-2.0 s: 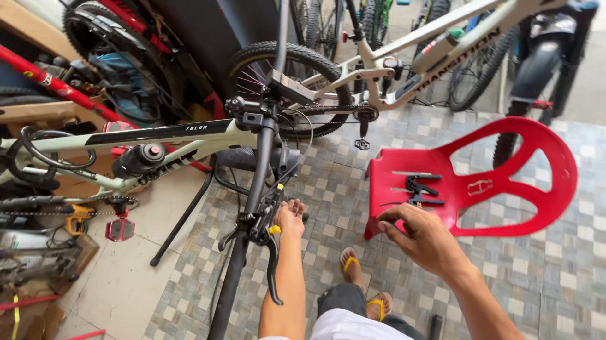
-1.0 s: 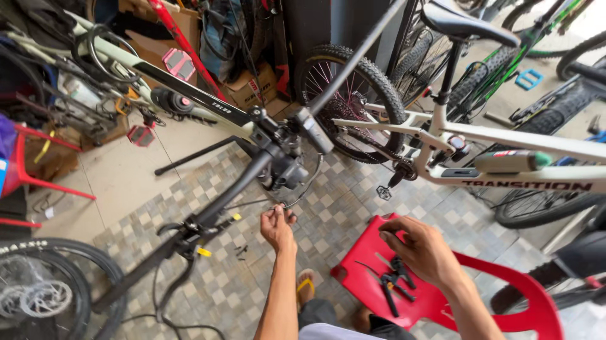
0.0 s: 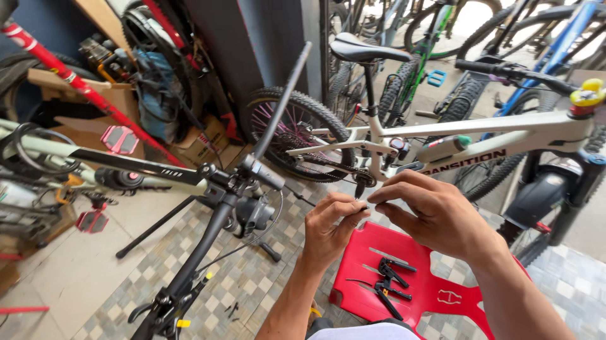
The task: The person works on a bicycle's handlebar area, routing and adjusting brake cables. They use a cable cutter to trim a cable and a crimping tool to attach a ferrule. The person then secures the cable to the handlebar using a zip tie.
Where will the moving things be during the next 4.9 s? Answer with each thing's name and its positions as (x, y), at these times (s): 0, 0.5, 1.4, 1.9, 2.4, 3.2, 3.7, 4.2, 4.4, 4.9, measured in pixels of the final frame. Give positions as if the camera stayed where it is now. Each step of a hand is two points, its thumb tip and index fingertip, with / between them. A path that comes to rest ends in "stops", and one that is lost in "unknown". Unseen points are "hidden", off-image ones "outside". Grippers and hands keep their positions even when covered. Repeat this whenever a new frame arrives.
black brake hose: (305, 200) (311, 199) (304, 204) (307, 191) (321, 190) (329, 199) (337, 197) (329, 197) (328, 200) (323, 206)
small brass hose insert: hidden hidden hidden hidden hidden hidden hidden (392, 248) (397, 231) (381, 229)
left hand: (368, 212)/(361, 209) (372, 214)/(365, 213) (366, 216)/(361, 204) (351, 208)/(354, 198) (371, 199)/(375, 195) (377, 227)/(379, 230) (371, 236)/(376, 235) (365, 249)/(365, 253) (369, 246)/(369, 249) (376, 241)/(376, 239)
right hand: (385, 211)/(374, 198) (384, 218)/(374, 204) (372, 211)/(375, 204) (379, 204)/(386, 196) (398, 192)/(397, 197) (403, 241)/(389, 237) (402, 260)/(391, 260) (400, 246)/(394, 249) (407, 239)/(398, 232) (394, 237)/(389, 225)

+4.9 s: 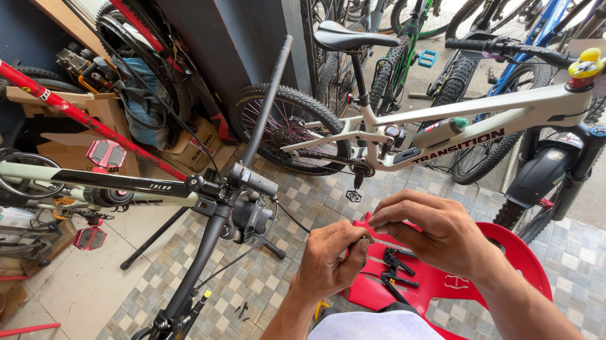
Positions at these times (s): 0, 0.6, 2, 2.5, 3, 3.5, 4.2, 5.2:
black brake hose: (296, 221) (292, 223) (292, 226) (292, 224) (291, 225) (292, 227) (292, 227) (304, 232)
small brass hose insert: (370, 225) (365, 242) (374, 248) (375, 256) (371, 258) (369, 252) (367, 245) (384, 251)
left hand: (366, 237)/(367, 236) (364, 242)/(365, 239) (377, 254)/(372, 250) (372, 257)/(370, 252) (371, 261)/(368, 256) (371, 266)/(366, 265) (366, 254)/(371, 242) (381, 255)/(381, 248)
right hand: (384, 232)/(378, 221) (375, 254)/(368, 232) (392, 263)/(378, 238) (390, 264)/(382, 244) (390, 275)/(371, 247) (397, 282)/(371, 256) (384, 246)/(375, 236) (392, 244)/(390, 253)

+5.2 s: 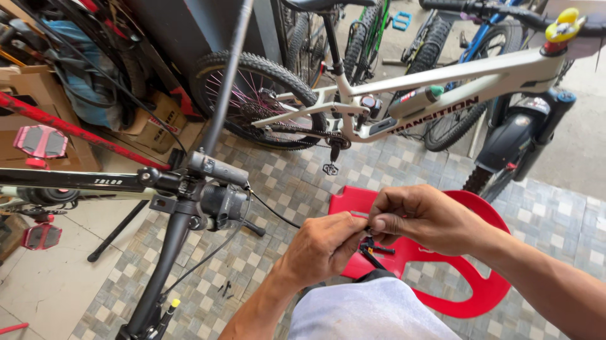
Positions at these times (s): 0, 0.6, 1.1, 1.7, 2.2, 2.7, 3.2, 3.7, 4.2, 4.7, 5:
black brake hose: (280, 216) (287, 218) (295, 201) (301, 166) (297, 166) (284, 180) (264, 178) (275, 176) (275, 181) (282, 184) (281, 183)
black hose cutter and press tool: (370, 226) (370, 226) (370, 226) (376, 236) (374, 226) (395, 162) (411, 162) (423, 168) (413, 176) (406, 181) (406, 183)
small brass hose insert: (367, 228) (372, 232) (375, 209) (366, 195) (358, 191) (379, 174) (377, 173) (398, 166) hidden hidden hidden
left hand: (365, 234)/(365, 226) (369, 235)/(369, 228) (372, 213)/(372, 207) (362, 195)/(359, 187) (357, 194)/(354, 189) (366, 185)/(367, 177) (363, 178)/(363, 168) (383, 172)/(380, 160) (381, 177)/(379, 165) (384, 186)/(383, 171) (384, 187)/(384, 173)
right hand: (377, 220)/(374, 228) (380, 224)/(377, 232) (404, 189)/(386, 189) (390, 233)/(389, 219) (387, 226)/(390, 216) (413, 164)/(386, 163) (434, 182)/(403, 168) (446, 189)/(421, 173) (432, 195)/(410, 175) (406, 204)/(402, 173) (408, 204)/(401, 175)

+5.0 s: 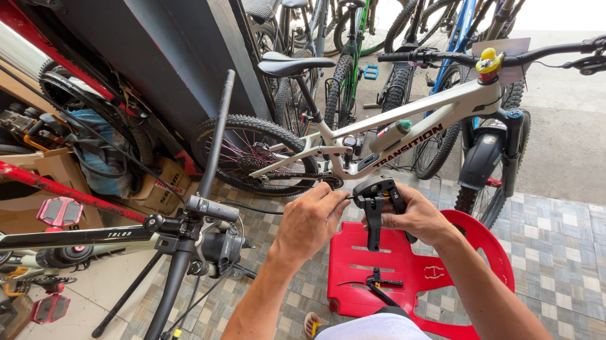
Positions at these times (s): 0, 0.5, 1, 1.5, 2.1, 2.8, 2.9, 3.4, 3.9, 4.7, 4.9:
black brake hose: (261, 212) (259, 211) (259, 213) (261, 220) (262, 207) (258, 227) (258, 226) (259, 230) stops
black hose cutter and press tool: (379, 204) (378, 204) (374, 204) (370, 204) (371, 209) (371, 207) (370, 207) (367, 210) (366, 210) (353, 208) (352, 207)
left hand: (348, 204)/(346, 192) (346, 204)/(343, 191) (345, 204)/(343, 197) (344, 207)/(343, 200) (337, 211)/(340, 197) (324, 211)/(327, 216) (325, 212)/(327, 214) (323, 216)/(328, 217) (323, 217)/(329, 219) (317, 213)/(323, 222) (319, 213)/(326, 219)
right hand: (378, 219)/(370, 196) (383, 211)/(370, 200) (375, 218)/(369, 198) (370, 229)/(375, 198) (371, 224)/(367, 206) (368, 222)/(365, 203) (370, 222)/(366, 202) (367, 225)/(364, 206) (363, 222)/(362, 205) (344, 221)/(354, 197) (341, 220)/(350, 201)

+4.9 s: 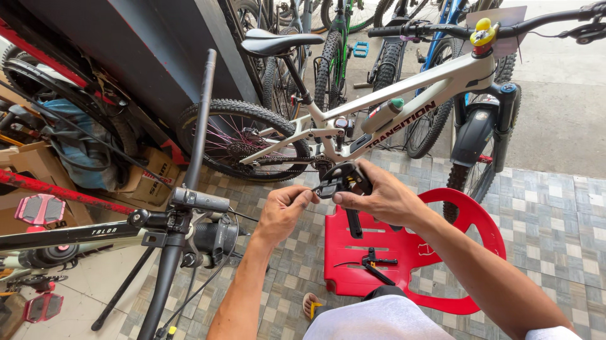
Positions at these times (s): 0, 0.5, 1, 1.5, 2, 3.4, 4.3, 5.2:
right hand: (335, 201)/(343, 181) (334, 205)/(340, 185) (338, 210)/(339, 185) (340, 217)/(336, 188) (344, 214)/(343, 185) (339, 221)/(338, 189) (334, 214)/(336, 185) (334, 210)/(337, 184)

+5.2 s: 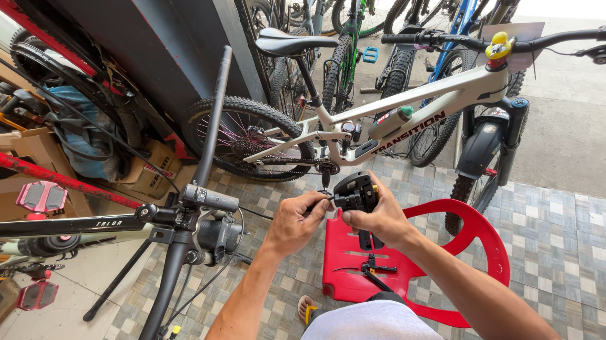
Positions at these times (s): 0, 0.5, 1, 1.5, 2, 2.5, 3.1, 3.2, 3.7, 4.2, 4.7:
black brake hose: (259, 215) (257, 213) (257, 212) (249, 196) (262, 200) (265, 186) (284, 184) (283, 187) (287, 212) (281, 230) (280, 223)
black hose cutter and press tool: (358, 199) (357, 201) (354, 200) (358, 197) (356, 210) (359, 204) (355, 215) (349, 218) (326, 248) (290, 265) (305, 265)
left hand: (327, 203)/(331, 204) (324, 197)/(328, 201) (325, 197)/(328, 200) (344, 221)/(333, 172) (357, 218)/(338, 185) (354, 216)/(344, 176) (338, 225)/(323, 194) (329, 227)/(316, 200) (292, 262)/(288, 254) (253, 319)/(252, 315) (264, 259)/(274, 258)
right hand: (343, 217)/(346, 191) (348, 220)/(346, 189) (343, 211)/(346, 189) (367, 177)/(350, 176) (360, 183)/(346, 193) (369, 186)/(356, 184) (370, 195)/(351, 203) (363, 200)/(347, 207) (339, 225)/(324, 235) (299, 243)/(289, 256) (309, 243)/(305, 256)

